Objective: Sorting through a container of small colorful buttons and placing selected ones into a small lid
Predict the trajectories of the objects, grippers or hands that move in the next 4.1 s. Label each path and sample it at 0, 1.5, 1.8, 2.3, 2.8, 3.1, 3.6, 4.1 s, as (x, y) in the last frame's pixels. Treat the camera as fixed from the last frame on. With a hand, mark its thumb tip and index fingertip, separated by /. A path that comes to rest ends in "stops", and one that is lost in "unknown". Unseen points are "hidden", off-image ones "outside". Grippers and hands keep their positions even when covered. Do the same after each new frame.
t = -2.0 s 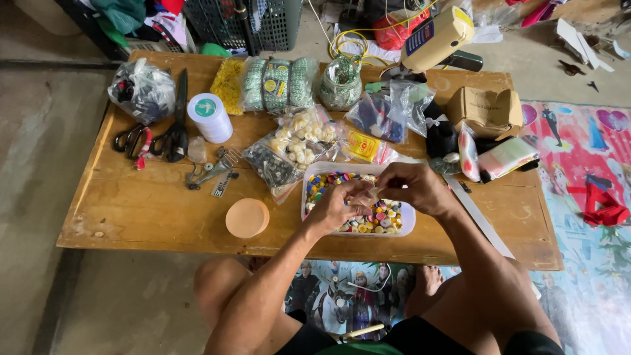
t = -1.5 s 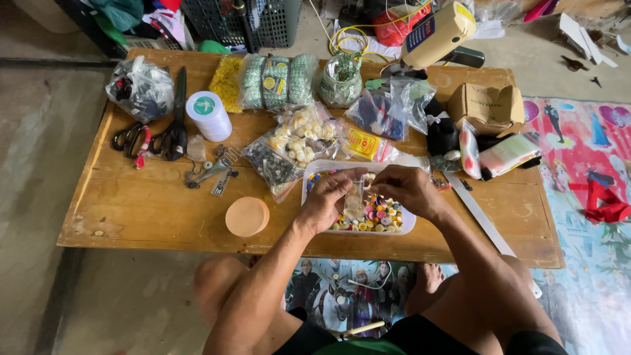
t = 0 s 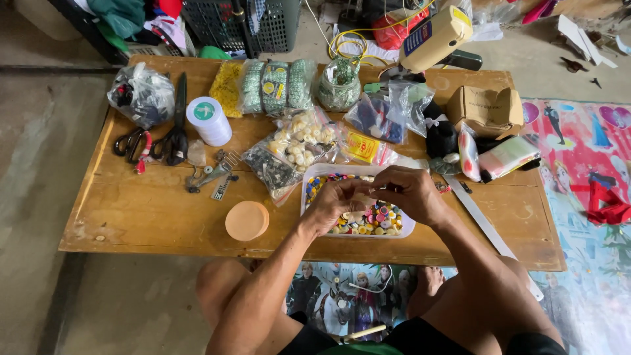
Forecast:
small clear zip bag of cream buttons: (357, 204) (355, 197) (356, 197) (354, 197) (351, 197) (343, 191) (295, 135) (303, 125)
left hand: (370, 210)/(372, 186) (358, 186)/(359, 187) (360, 186)/(363, 187) (356, 187)/(359, 190) (351, 189)/(354, 192) (342, 184)/(345, 185) (285, 160)/(287, 159) (319, 164)/(323, 166)
right hand: (370, 196)/(370, 188) (365, 190)/(363, 188) (363, 192)/(361, 189) (359, 193)/(357, 188) (359, 195)/(359, 190) (353, 188)/(356, 184) (312, 127)/(309, 122) (379, 159)/(377, 157)

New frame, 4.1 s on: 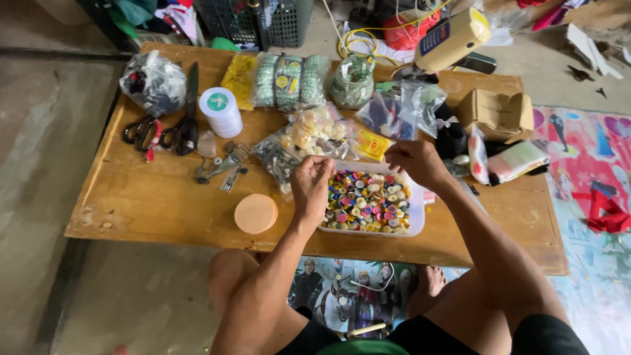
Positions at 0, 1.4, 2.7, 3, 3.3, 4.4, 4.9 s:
small clear zip bag: hidden (428, 181) (371, 181) (372, 190) (372, 197) (370, 193) (371, 189)
left hand: (332, 160)/(335, 162) (345, 171)/(348, 174) (375, 183)/(364, 187) (384, 196)/(366, 195) (387, 200)/(374, 197) (366, 204)/(362, 208) (361, 198)/(357, 199)
right hand: (390, 158)/(387, 156) (429, 185)/(431, 190) (386, 179)/(386, 179) (379, 194)/(375, 184) (379, 200)/(380, 194) (383, 191)/(379, 186) (388, 182)/(382, 179)

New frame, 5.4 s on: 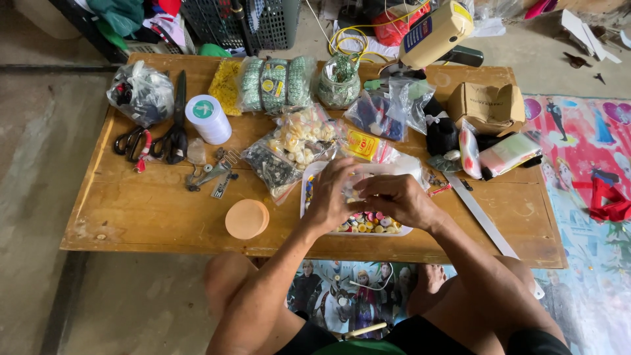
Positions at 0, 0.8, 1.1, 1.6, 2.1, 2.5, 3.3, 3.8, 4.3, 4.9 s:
small clear zip bag: (353, 188) (355, 192) (351, 192) (323, 186) (326, 187) (338, 189) (346, 189) (330, 184) (342, 190) (333, 183)
left hand: (370, 207)/(360, 166) (369, 201)/(363, 167) (364, 199)/(359, 172) (341, 191)/(328, 169) (344, 196)/(334, 173) (353, 201)/(347, 178) (361, 204)/(357, 184) (348, 196)/(339, 169) (360, 205)/(356, 181) (350, 196)/(343, 170)
right hand: (365, 199)/(360, 198) (360, 190)/(356, 184) (357, 187)/(354, 181) (352, 204)/(349, 199) (355, 205)/(353, 200) (375, 195)/(368, 186) (370, 183)/(366, 174) (352, 219)/(349, 214) (366, 183)/(365, 178) (372, 185)/(369, 177)

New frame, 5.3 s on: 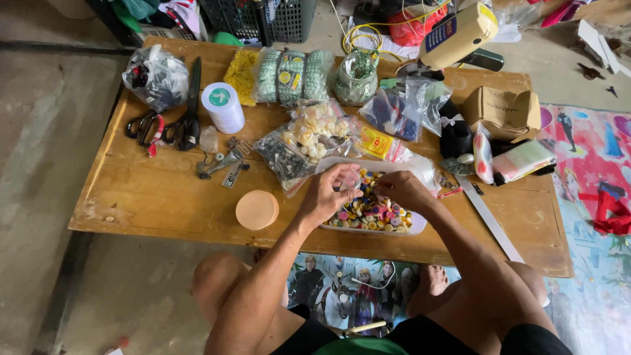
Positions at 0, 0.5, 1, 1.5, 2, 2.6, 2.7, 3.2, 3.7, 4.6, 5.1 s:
small clear zip bag: (348, 180) (350, 182) (353, 185) (365, 195) (358, 186) (356, 186) (363, 188) (345, 174) (347, 178) (348, 179) (365, 191)
left hand: (364, 195)/(359, 167) (367, 197)/(363, 170) (368, 200)/(365, 174) (374, 206)/(374, 182) (371, 200)/(368, 177) (368, 199)/(368, 175) (370, 203)/(372, 177) (360, 183)/(353, 159) (361, 189)/(356, 166) (361, 189)/(356, 167) (379, 204)/(377, 180)
right hand: (377, 192)/(375, 187) (393, 199)/(381, 188) (386, 193)/(383, 190) (374, 191)/(368, 187) (388, 187)/(384, 180) (386, 188)/(385, 177) (385, 188)/(385, 176) (386, 182)/(384, 178) (387, 182)/(384, 184) (379, 180)/(380, 178) (373, 191)/(364, 185)

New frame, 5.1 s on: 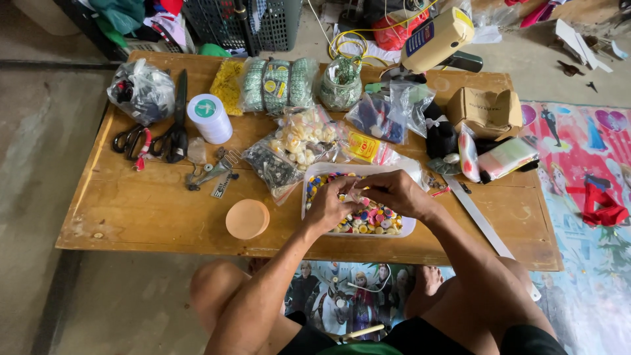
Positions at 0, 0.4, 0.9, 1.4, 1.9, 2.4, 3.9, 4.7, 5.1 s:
small clear zip bag: (353, 194) (352, 192) (350, 190) (352, 190) (354, 193) (349, 185) (355, 191) (352, 186) (342, 182)
left hand: (367, 207)/(365, 183) (366, 203)/(363, 181) (363, 203)/(360, 178) (364, 204)/(362, 179) (363, 202)/(365, 179) (359, 195)/(355, 173) (365, 200)/(363, 180) (360, 196)/(359, 175) (357, 192)/(351, 169)
right hand: (361, 195)/(352, 189) (376, 184)/(372, 177) (388, 192)/(387, 193) (388, 183)/(383, 177) (368, 192)/(361, 187) (397, 196)/(395, 199) (388, 192)/(385, 185) (387, 184)/(382, 178) (374, 189)/(373, 187)

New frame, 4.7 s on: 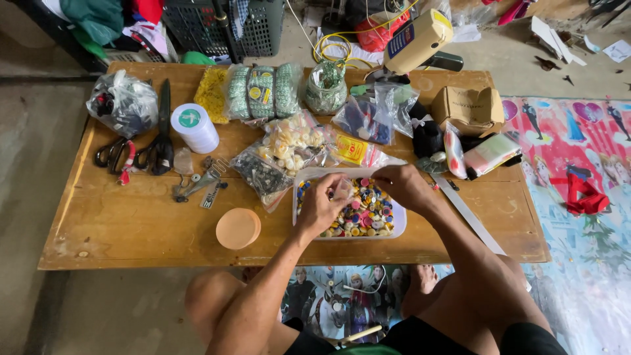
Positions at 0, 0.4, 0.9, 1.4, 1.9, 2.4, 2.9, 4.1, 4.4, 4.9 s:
small clear zip bag: (341, 189) (331, 185) (340, 190) (339, 199) (327, 184) (328, 185) (329, 186) (313, 174) (316, 178) (316, 179)
left hand: (350, 199)/(348, 178) (346, 195)/(339, 172) (351, 203)/(349, 181) (352, 209)/(355, 188) (339, 192)/(333, 171) (342, 195)/(336, 173) (340, 195)/(335, 173) (327, 182)/(318, 159) (330, 186)/(320, 163) (330, 187)/(322, 163)
right hand: (376, 186)/(371, 180) (364, 190)/(363, 188) (356, 187)/(355, 183) (349, 193)/(343, 194) (340, 209)/(338, 206) (339, 215)/(336, 209) (343, 213)/(343, 206) (334, 212)/(330, 205) (321, 224)/(318, 217) (338, 199)/(337, 198)

